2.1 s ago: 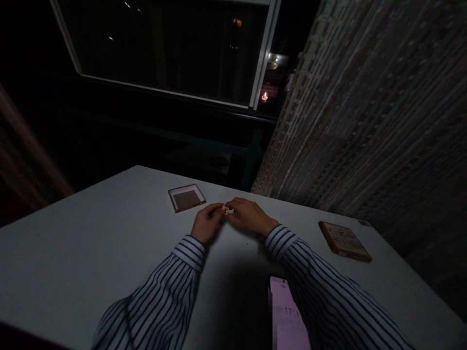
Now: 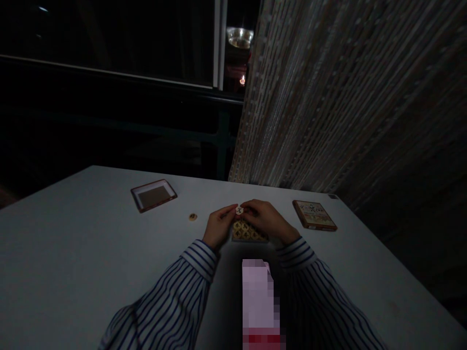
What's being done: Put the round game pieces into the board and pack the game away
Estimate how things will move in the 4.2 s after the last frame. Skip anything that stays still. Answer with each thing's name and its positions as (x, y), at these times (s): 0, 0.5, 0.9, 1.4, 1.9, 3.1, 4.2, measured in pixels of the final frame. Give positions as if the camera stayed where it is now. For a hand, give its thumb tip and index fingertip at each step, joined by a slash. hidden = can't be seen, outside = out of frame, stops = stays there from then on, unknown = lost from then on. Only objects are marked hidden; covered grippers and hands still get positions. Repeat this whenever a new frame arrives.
round wooden game piece: (239, 210) (237, 209) (250, 202) (254, 210) (254, 212) hidden hidden
right hand: (243, 215)/(239, 208) (238, 214)/(235, 206) (249, 206)/(247, 200) (254, 214)/(255, 212) (253, 215)/(254, 214) (256, 214)/(251, 213) (251, 214)/(246, 213)

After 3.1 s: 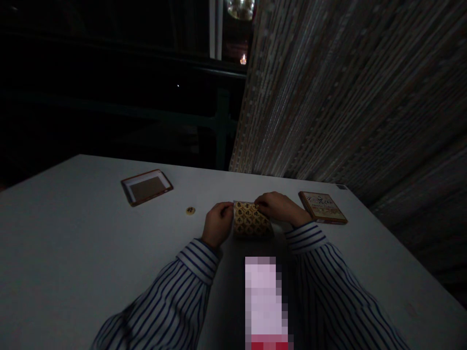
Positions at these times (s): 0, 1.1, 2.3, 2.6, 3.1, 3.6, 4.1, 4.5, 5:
round wooden game piece: (190, 211) (190, 211) hidden hidden (191, 210) (195, 206) (214, 207) (233, 204) (250, 203)
left hand: (232, 207)/(235, 205) (232, 207)/(234, 205) (196, 195)/(196, 195) (192, 207)/(188, 201) (193, 212)/(191, 203) (199, 209)/(197, 198) (218, 211)/(216, 199) (235, 209)/(234, 198) (252, 208)/(252, 197)
right hand: (260, 208)/(255, 206) (255, 207)/(249, 206) (261, 195)/(255, 193) (247, 202)/(242, 203) (240, 210)/(234, 208) (243, 207)/(239, 207) (251, 204)/(245, 201) (255, 202)/(249, 203) (255, 201)/(251, 200)

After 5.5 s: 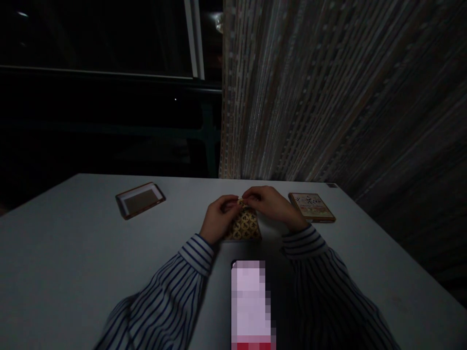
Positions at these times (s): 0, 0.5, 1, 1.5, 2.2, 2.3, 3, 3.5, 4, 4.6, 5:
left hand: (242, 206)/(239, 199) (243, 199)/(243, 198) (240, 199)/(241, 199) (241, 200)/(241, 200) (228, 203)/(228, 202) (228, 205)/(229, 206) (227, 207)/(230, 209) stops
right hand: (245, 201)/(242, 201) (249, 198)/(243, 199) (244, 205)/(240, 199) (243, 206)/(240, 200) (250, 207)/(249, 203) (251, 208)/(252, 205) (253, 211)/(253, 209) (253, 211)/(253, 210) (254, 211)/(252, 210) stops

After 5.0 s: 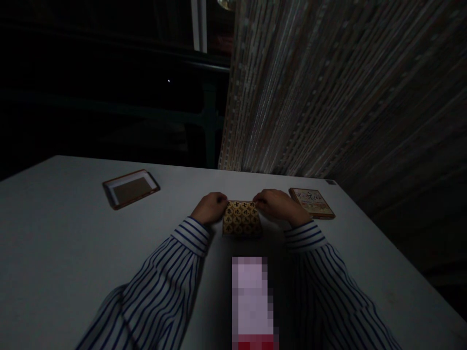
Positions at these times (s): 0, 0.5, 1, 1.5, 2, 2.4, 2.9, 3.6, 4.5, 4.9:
right hand: (259, 204)/(254, 203) (261, 210)/(256, 209) (260, 212)/(256, 212) (260, 212)/(257, 213) (262, 216)/(256, 215) (261, 219)/(253, 216) (262, 219)/(253, 216) (267, 215)/(260, 211) (265, 224)/(260, 223) (259, 203)/(255, 201)

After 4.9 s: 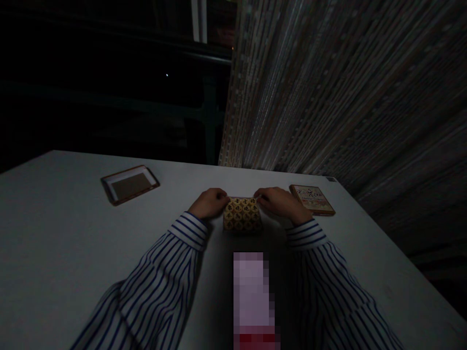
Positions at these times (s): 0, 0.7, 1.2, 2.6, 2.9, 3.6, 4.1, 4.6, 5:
left hand: (230, 198)/(228, 199) (230, 198)/(229, 200) (230, 198)/(229, 199) (230, 199)/(228, 199) (230, 198)/(228, 199) (228, 232)/(224, 210) (224, 234)/(225, 214) (220, 232)/(222, 216) (216, 232)/(220, 215)
right hand: (260, 199)/(256, 198) (258, 201)/(254, 200) (259, 201)/(256, 199) (260, 209)/(256, 206) (260, 209)/(256, 205) (263, 234)/(262, 207) (261, 234)/(259, 210) (258, 233)/(257, 210) (255, 235)/(254, 212)

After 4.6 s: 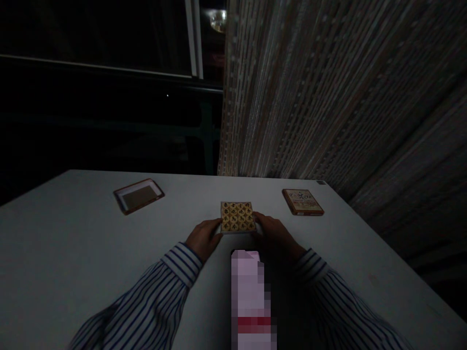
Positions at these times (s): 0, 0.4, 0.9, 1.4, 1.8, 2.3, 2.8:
left hand: (220, 234)/(221, 220) (216, 234)/(219, 219) (217, 234)/(219, 220) (218, 236)/(217, 220) (219, 235)/(218, 222) (220, 235)/(218, 224) (203, 220)/(204, 219)
right hand: (254, 233)/(252, 213) (251, 235)/(249, 215) (251, 234)/(248, 217) (252, 236)/(251, 217) (252, 235)/(251, 217) (254, 231)/(250, 217) (261, 216)/(257, 209)

